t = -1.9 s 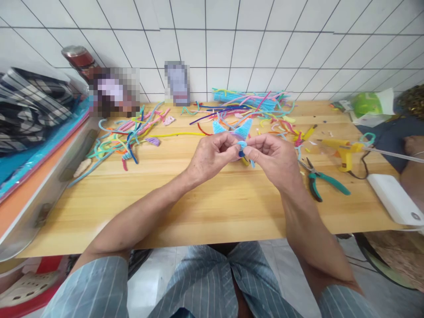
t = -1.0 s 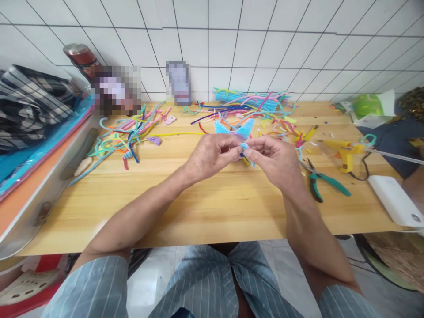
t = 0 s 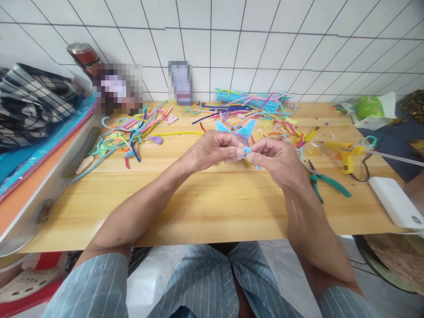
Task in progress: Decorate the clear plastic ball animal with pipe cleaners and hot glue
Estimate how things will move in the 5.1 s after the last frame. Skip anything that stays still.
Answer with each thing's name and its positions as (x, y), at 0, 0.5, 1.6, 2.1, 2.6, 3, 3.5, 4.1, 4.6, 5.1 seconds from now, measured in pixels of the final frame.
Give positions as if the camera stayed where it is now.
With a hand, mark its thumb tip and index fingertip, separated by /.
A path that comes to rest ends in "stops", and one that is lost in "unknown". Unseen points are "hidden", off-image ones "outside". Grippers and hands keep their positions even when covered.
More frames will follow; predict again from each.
small light blue pipe cleaner coil: (247, 151) (247, 144) (246, 142) (245, 146) (248, 142) (246, 144) (250, 143) (247, 142) (247, 146) (247, 147)
left hand: (255, 158)/(241, 158) (257, 144)/(239, 149) (254, 141)/(240, 151) (260, 151)/(238, 153) (258, 146)/(244, 152) (258, 146)/(241, 152) (260, 148)/(245, 154) (256, 142)/(243, 153) (262, 151)/(241, 156) (261, 152)/(243, 153)
right hand: (238, 156)/(247, 156) (242, 148)/(246, 147) (242, 144)/(247, 148) (241, 145)/(249, 149) (245, 143)/(250, 149) (245, 143)/(249, 148) (245, 146)/(251, 148) (243, 145)/(249, 147) (242, 151)/(249, 149) (244, 150)/(254, 153)

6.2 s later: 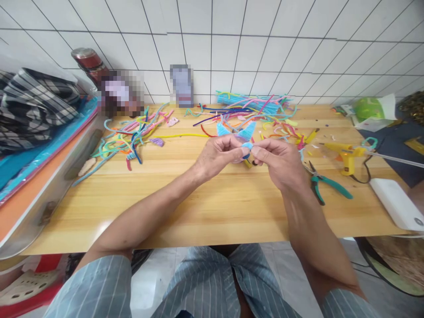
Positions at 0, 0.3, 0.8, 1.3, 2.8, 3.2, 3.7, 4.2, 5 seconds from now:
right hand: (245, 149)/(249, 153) (245, 149)/(252, 151) (243, 149)/(248, 150) (244, 154)/(251, 153) (246, 152)/(253, 152) (246, 150)/(253, 147) (250, 147)/(257, 148) (251, 150)/(251, 146) (257, 149)/(253, 148)

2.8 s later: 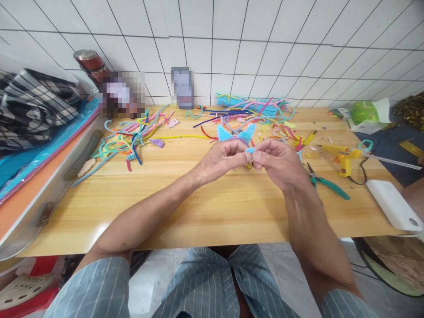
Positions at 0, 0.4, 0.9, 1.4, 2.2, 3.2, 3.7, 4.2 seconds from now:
small light blue pipe cleaner coil: (250, 151) (250, 148) (253, 152) (250, 149) (253, 151) (252, 155) (255, 152) (262, 167)
left hand: (265, 157)/(247, 161) (261, 149)/(244, 160) (262, 149)/(248, 157) (258, 146)/(247, 159) (265, 146)/(246, 161) (267, 149)/(246, 165) (269, 149)/(250, 161) (276, 177)/(259, 173)
right hand: (248, 153)/(254, 153) (247, 151)/(254, 149) (251, 148)/(257, 150) (252, 151)/(252, 147) (258, 150)/(254, 149) (252, 155)/(250, 157) (259, 151)/(252, 153) (262, 169)/(262, 164)

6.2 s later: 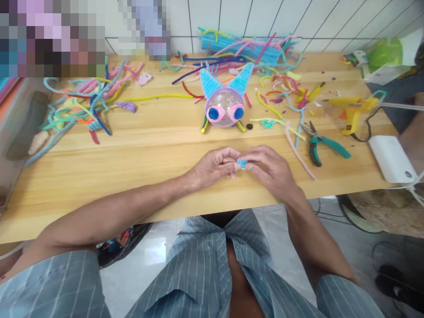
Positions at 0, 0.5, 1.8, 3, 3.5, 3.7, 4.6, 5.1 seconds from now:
left hand: (249, 169)/(241, 163) (239, 169)/(239, 155) (240, 161)/(237, 168) (241, 159)/(233, 167) (237, 155)/(233, 165) (243, 164)/(238, 160) (237, 158)/(233, 164) (243, 158)/(237, 160)
right hand: (246, 164)/(239, 163) (241, 165)/(235, 162) (245, 157)/(240, 157) (239, 160)/(240, 155) (241, 157)/(239, 157) (245, 152)/(243, 164) (238, 157)/(240, 160) (239, 158)/(240, 151)

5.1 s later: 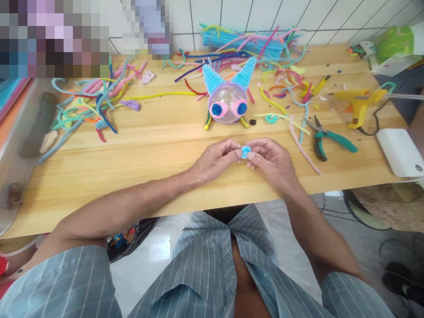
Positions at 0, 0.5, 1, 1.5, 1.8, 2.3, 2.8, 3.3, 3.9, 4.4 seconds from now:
left hand: (247, 153)/(240, 156) (244, 147)/(236, 152) (235, 159)/(236, 146) (243, 159)/(241, 149) (237, 155)/(237, 153) (247, 162)/(249, 152) (250, 165)/(256, 152) (247, 160)/(250, 151) (245, 162)/(249, 156) (248, 167)/(251, 158)
right hand: (243, 153)/(244, 147) (242, 154)/(244, 143) (254, 156)/(247, 149) (254, 158)/(249, 151) (248, 155)/(242, 151) (245, 155)/(249, 153) (243, 154)/(247, 155) (248, 155)/(245, 152) (251, 152)/(244, 152) (250, 158)/(245, 161)

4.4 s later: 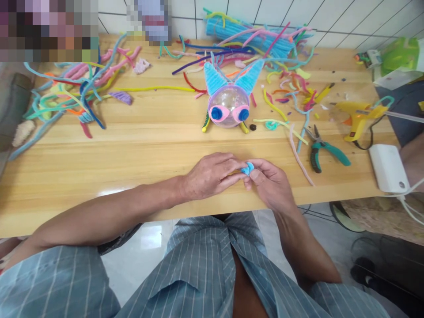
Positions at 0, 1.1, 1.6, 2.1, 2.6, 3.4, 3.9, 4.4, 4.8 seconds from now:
small light blue pipe cleaner coil: (247, 169) (249, 178) (250, 173) (248, 168) (246, 171) (245, 165) (244, 169) (240, 161) (241, 161)
left hand: (244, 178)/(248, 169) (244, 184)/(248, 177) (248, 184)/(247, 169) (246, 172)/(247, 165) (244, 172)/(247, 170) (246, 169)/(246, 167) (250, 171)/(243, 170) (231, 162)/(235, 156) (231, 166)/(240, 152)
right hand: (248, 170)/(242, 169) (250, 178)/(244, 179) (251, 176)/(244, 171) (243, 174)/(245, 162) (242, 174)/(242, 164) (241, 168)/(241, 162) (243, 170)/(238, 164) (243, 166)/(237, 155) (275, 182)/(270, 189)

